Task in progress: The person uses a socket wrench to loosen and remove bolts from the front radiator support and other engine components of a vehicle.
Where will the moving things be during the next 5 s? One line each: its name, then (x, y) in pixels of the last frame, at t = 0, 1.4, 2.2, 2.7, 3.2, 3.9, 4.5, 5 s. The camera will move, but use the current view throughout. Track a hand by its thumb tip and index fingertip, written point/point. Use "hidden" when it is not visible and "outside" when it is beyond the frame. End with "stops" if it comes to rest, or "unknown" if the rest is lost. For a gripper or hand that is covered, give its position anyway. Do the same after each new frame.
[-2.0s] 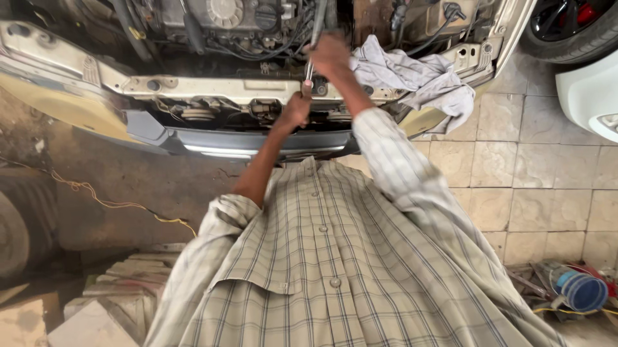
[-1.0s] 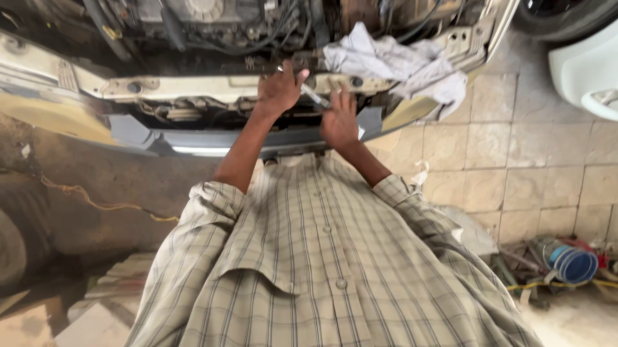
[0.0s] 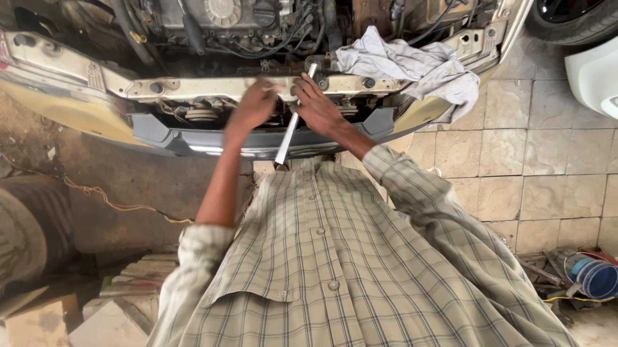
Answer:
chrome T-handle socket wrench: (294, 118) (340, 102) (367, 116) (368, 115) (362, 116) stops
left hand: (279, 88)/(277, 89) (294, 89)/(300, 75) (289, 93)/(290, 86) (262, 93)/(259, 86) (259, 96)/(254, 86) (226, 89)/(223, 87) (169, 95)/(169, 89) (169, 96)/(166, 93)
right hand: (309, 111)/(298, 110) (349, 116)/(346, 132) (370, 124)/(365, 138) (371, 120)/(364, 134) (367, 120)/(360, 136) stops

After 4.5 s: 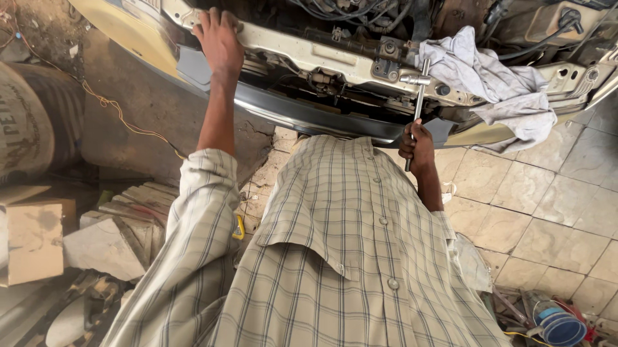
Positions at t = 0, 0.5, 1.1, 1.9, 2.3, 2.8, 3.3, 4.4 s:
chrome T-handle socket wrench: (418, 110) (417, 113) (416, 112) (412, 92) (406, 93) (404, 96) (379, 123) (402, 96)
left hand: (229, 28)/(232, 21) (229, 29)/(228, 24) (232, 28)/(232, 25) (368, 68)/(367, 45) (374, 65)/(371, 46) (378, 55)/(371, 46) (372, 56)/(369, 39) (397, 57)/(389, 50)
right hand: (418, 120)/(409, 132) (420, 120)/(409, 134) (418, 119)/(408, 135) (413, 112)/(408, 129) (407, 114)/(408, 131) (407, 114)/(414, 119) (392, 133)/(396, 136) (411, 99)/(411, 125)

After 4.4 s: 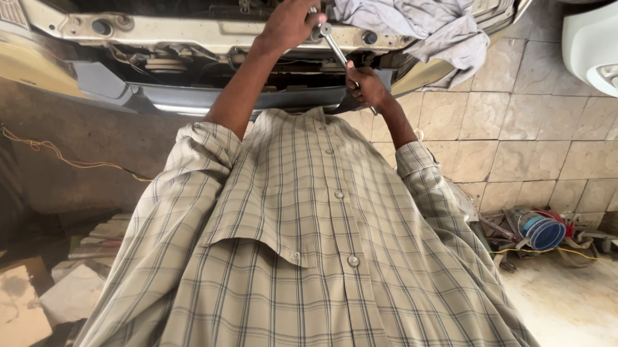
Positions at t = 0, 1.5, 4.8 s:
chrome T-handle socket wrench: (342, 60) (335, 50) (323, 62)
left hand: (326, 18)/(316, 13) (314, 10)/(305, 16) (293, 23)/(286, 29)
right hand: (350, 60)/(358, 87) (346, 60)/(355, 78) (347, 73)/(353, 93)

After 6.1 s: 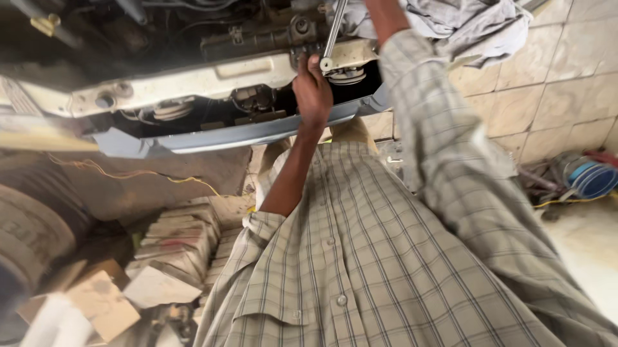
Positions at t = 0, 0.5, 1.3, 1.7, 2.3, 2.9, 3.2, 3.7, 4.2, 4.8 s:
chrome T-handle socket wrench: (335, 29) (293, 45) (329, 100) (366, 93) (372, 76) (384, 37) (364, 11) outside (336, 53) (355, 74)
left hand: (312, 58)/(312, 58) (294, 102)/(291, 97) (306, 24)/(307, 18) (327, 66)/(321, 60) (349, 78)/(334, 59) (358, 61)/(340, 33) (348, 49)/(335, 35) (342, 48)/(344, 53) (314, 69)/(310, 55) (368, 99)/(353, 88)

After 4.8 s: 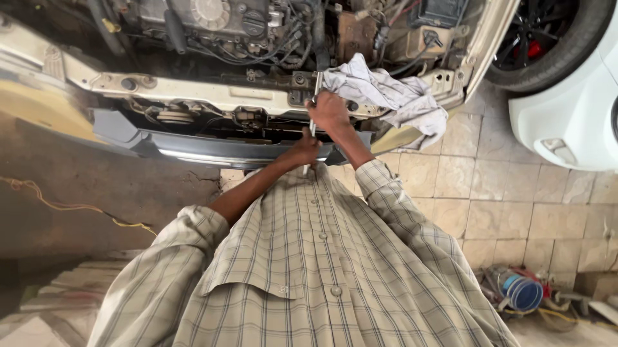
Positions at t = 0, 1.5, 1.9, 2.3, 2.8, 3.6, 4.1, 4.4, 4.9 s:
chrome T-handle socket wrench: (315, 118) (292, 102) (309, 116) (306, 89) (315, 60) (291, 113) (330, 100) (329, 60) (294, 54)
left hand: (322, 140)/(311, 134) (287, 108)/(281, 103) (318, 126)/(311, 129) (301, 105)/(298, 102) (305, 104)/(303, 110) (290, 131)/(289, 122) (311, 129)/(301, 132) (296, 90)/(293, 71) (308, 108)/(311, 105)
right hand: (305, 104)/(322, 104) (315, 95)/(301, 85) (308, 95)/(320, 84) (318, 89)/(309, 87) (318, 80)/(322, 57) (312, 99)/(301, 82) (308, 89)/(302, 83) (315, 87)/(303, 81) (293, 83)/(303, 82)

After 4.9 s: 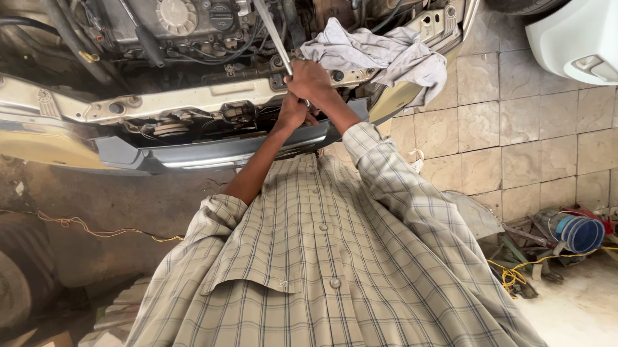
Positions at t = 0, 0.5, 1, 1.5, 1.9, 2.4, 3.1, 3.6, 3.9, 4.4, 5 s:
chrome T-handle socket wrench: (280, 48) (286, 101) (310, 92) (319, 51) (289, 52) (276, 98) (325, 79) (297, 55) (268, 59) (290, 105) (317, 84)
left hand: (307, 101)/(310, 96) (284, 121)/(279, 115) (338, 116)/(333, 111) (288, 102)/(288, 101) (301, 100)/(301, 90) (269, 108)/(258, 103) (298, 108)/(303, 105) (293, 101)/(293, 105) (306, 111)/(303, 119) (297, 114)/(291, 116) (272, 85)/(272, 78)
right hand: (286, 80)/(297, 75) (301, 86)/(294, 85) (302, 90)/(299, 72) (313, 77)/(294, 77) (290, 75)/(301, 66) (292, 88)/(285, 87) (304, 84)/(290, 76) (301, 71)/(296, 50) (289, 82)/(286, 67) (299, 87)/(291, 80) (299, 89)/(290, 77)

